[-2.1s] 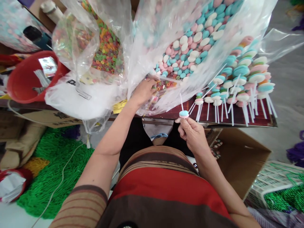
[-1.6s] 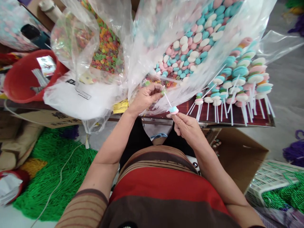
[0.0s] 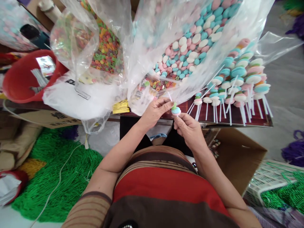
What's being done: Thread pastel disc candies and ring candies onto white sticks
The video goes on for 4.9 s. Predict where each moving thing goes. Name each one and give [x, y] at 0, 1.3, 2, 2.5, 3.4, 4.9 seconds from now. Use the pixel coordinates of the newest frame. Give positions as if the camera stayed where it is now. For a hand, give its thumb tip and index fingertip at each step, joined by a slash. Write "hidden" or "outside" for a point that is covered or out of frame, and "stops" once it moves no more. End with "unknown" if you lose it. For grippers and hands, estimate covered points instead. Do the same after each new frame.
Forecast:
white stick with blue and pink disc candies: [176, 111] [192, 101] [184, 94] [178, 117] [171, 116] [183, 109]
green ring candy: [174, 105] [192, 96] [184, 88] [175, 112] [170, 111] [183, 105]
white and blue disc candy: hidden [164, 75] [174, 100] [165, 94] [169, 99] [183, 100]
left hand: [176, 102]/[174, 107] [163, 77]/[165, 70] [175, 102]/[177, 97] [166, 93]/[167, 89] [162, 101]/[169, 96] [176, 84]/[180, 90]
right hand: [174, 115]/[173, 121] [188, 105]/[181, 107] [172, 100]/[175, 99] [178, 123]/[171, 125] [170, 122]/[166, 129] [183, 111]/[178, 118]

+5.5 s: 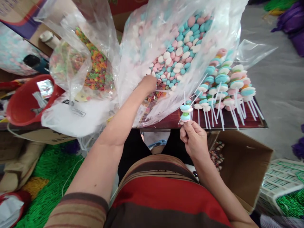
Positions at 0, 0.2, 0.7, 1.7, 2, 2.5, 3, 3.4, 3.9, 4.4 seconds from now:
white stick with blue and pink disc candies: [185, 118] [183, 119] [177, 120] [163, 122] [165, 125] [168, 128] [172, 123] [169, 122] [166, 120] [163, 124]
green ring candy: [185, 114] [183, 115] [177, 117] [162, 118] [164, 121] [167, 125] [171, 120] [167, 118] [165, 117] [163, 121]
white and blue disc candy: [185, 108] [183, 110] [176, 112] [160, 115] [161, 118] [165, 121] [170, 115] [165, 114] [163, 114] [161, 118]
orange ring candy: hidden hidden hidden [153, 105] [154, 107] [161, 118] [169, 111] [162, 111] [160, 110] [160, 114]
orange ring candy: hidden hidden hidden hidden hidden hidden hidden [150, 96] [153, 100] [159, 113]
left hand: [153, 86]/[156, 86] [153, 86]/[156, 85] [149, 100]/[151, 101] [152, 105]/[151, 107] [154, 110]/[154, 106] [164, 117]/[162, 119] [142, 95]/[146, 96] [148, 96]/[149, 96] [154, 100]/[153, 102] [161, 115]/[157, 115]
right hand: [185, 120]/[181, 126] [183, 121]/[179, 127] [177, 123]/[174, 127] [163, 123]/[162, 129] [165, 126]/[165, 132] [167, 129]/[167, 133] [172, 126]/[171, 131] [169, 124]/[167, 128] [166, 124]/[165, 128] [163, 125]/[163, 133]

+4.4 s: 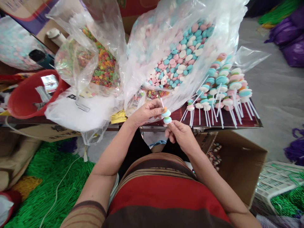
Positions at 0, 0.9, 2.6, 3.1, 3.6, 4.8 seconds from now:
white stick with blue and pink disc candies: [167, 120] [189, 107] hidden hidden hidden [173, 101]
green ring candy: [167, 117] [189, 104] hidden hidden hidden [173, 97]
white and blue disc candy: [166, 114] [189, 99] hidden hidden hidden [174, 92]
orange ring candy: [165, 111] [189, 95] hidden hidden hidden [174, 87]
orange ring candy: [164, 109] [189, 92] hidden hidden hidden [174, 85]
pink disc candy: hidden [162, 80] [159, 106] [152, 111] [145, 106] [165, 107]
white disc candy: hidden hidden [154, 100] [146, 106] [139, 101] [158, 99]
left hand: [167, 110]/[162, 111] [165, 82]/[165, 80] [159, 100]/[158, 100] [144, 107]/[152, 105] [145, 101]/[144, 101] [166, 109]/[166, 103]
right hand: [167, 121]/[166, 129] [182, 109]/[182, 114] unknown

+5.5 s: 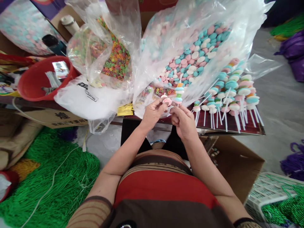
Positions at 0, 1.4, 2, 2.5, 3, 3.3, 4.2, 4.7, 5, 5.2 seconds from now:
white stick with blue and pink disc candies: [179, 100] [172, 118] [174, 116] [170, 116] [174, 117] [231, 98] hidden hidden hidden hidden
green ring candy: [179, 96] [171, 115] [172, 113] [168, 112] [172, 113] hidden hidden hidden hidden hidden
white and blue disc candy: [180, 91] [169, 111] [170, 109] [166, 108] [171, 109] [230, 90] hidden hidden hidden hidden
orange ring candy: [180, 87] [168, 108] [168, 106] [164, 106] [169, 106] hidden hidden hidden hidden hidden
orange ring candy: [180, 84] [167, 107] [167, 104] [163, 104] [168, 103] hidden hidden hidden hidden hidden
left hand: [170, 102]/[171, 100] [167, 104]/[168, 101] [162, 95]/[167, 98] [158, 94]/[165, 101] [160, 90]/[169, 97] [167, 94]/[168, 95] [187, 121]/[184, 118] [178, 113]/[179, 112] [178, 113]/[180, 112] [174, 111]/[177, 110]
right hand: [172, 105]/[173, 110] [172, 123]/[169, 129] [174, 119]/[176, 123] [171, 121]/[171, 122] [177, 120]/[173, 126] [228, 101]/[218, 109] [205, 115]/[199, 113] [189, 118]/[188, 112] [185, 118]/[189, 106] [190, 114]/[188, 108]

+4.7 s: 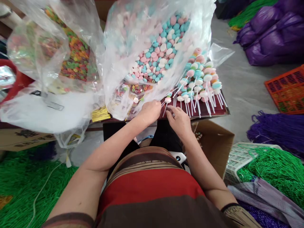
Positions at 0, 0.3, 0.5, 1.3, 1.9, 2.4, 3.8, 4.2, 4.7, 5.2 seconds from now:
white stick: hidden hidden hidden hidden [162, 123] [158, 120] hidden [147, 70] [151, 100] [152, 104]
pale pink disc candy: hidden hidden hidden hidden [164, 102] [158, 103] [134, 96] [129, 92] [136, 96] [137, 100]
blue disc candy: hidden hidden hidden hidden hidden hidden hidden [139, 82] [139, 95] [138, 98]
left hand: [157, 108]/[158, 107] [157, 108]/[159, 107] [153, 107]/[156, 106] [153, 109]/[157, 108] [163, 106]/[166, 110] [159, 105]/[162, 106] [131, 95]/[134, 95] [127, 88]/[128, 92] [135, 91]/[136, 91] [135, 93]/[137, 100]
right hand: [167, 111]/[166, 105] [164, 112]/[166, 100] [168, 107]/[166, 102] [174, 112]/[176, 103] [162, 134]/[160, 134] [158, 131]/[156, 132] [149, 79]/[146, 78] [142, 82]/[143, 84] [134, 98]/[138, 97] [145, 104]/[138, 101]

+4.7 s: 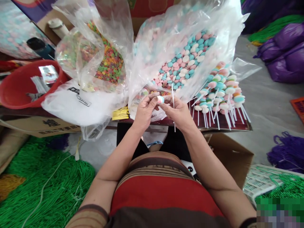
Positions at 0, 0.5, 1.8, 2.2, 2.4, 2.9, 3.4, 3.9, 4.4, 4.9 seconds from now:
white stick: [173, 105] [172, 109] [163, 117] [163, 117] [163, 118] [164, 112] [168, 110] [180, 109] [178, 110] [169, 112]
pale pink disc candy: [159, 100] [158, 104] [156, 105] [158, 106] [156, 103] [164, 110] [168, 111] [180, 111] [178, 112] [170, 114]
blue disc candy: [162, 99] [160, 102] [156, 103] [158, 104] [160, 105] [164, 107] [167, 108] [180, 108] [178, 109] [169, 112]
left hand: [160, 96]/[159, 96] [158, 97]/[157, 104] [159, 103]/[156, 104] [158, 105]/[158, 105] [158, 103]/[157, 103] [164, 109]/[164, 108] [162, 104]/[165, 102] [155, 94]/[158, 93] [154, 95]/[157, 96] [154, 92]/[154, 91]
right hand: [158, 102]/[160, 101] [165, 109]/[158, 105] [163, 120]/[157, 122] [162, 118]/[159, 124] [163, 122]/[159, 127] [162, 114]/[164, 124] [168, 112]/[166, 120] [179, 113]/[175, 118] [176, 114]/[173, 119] [169, 117]/[166, 121]

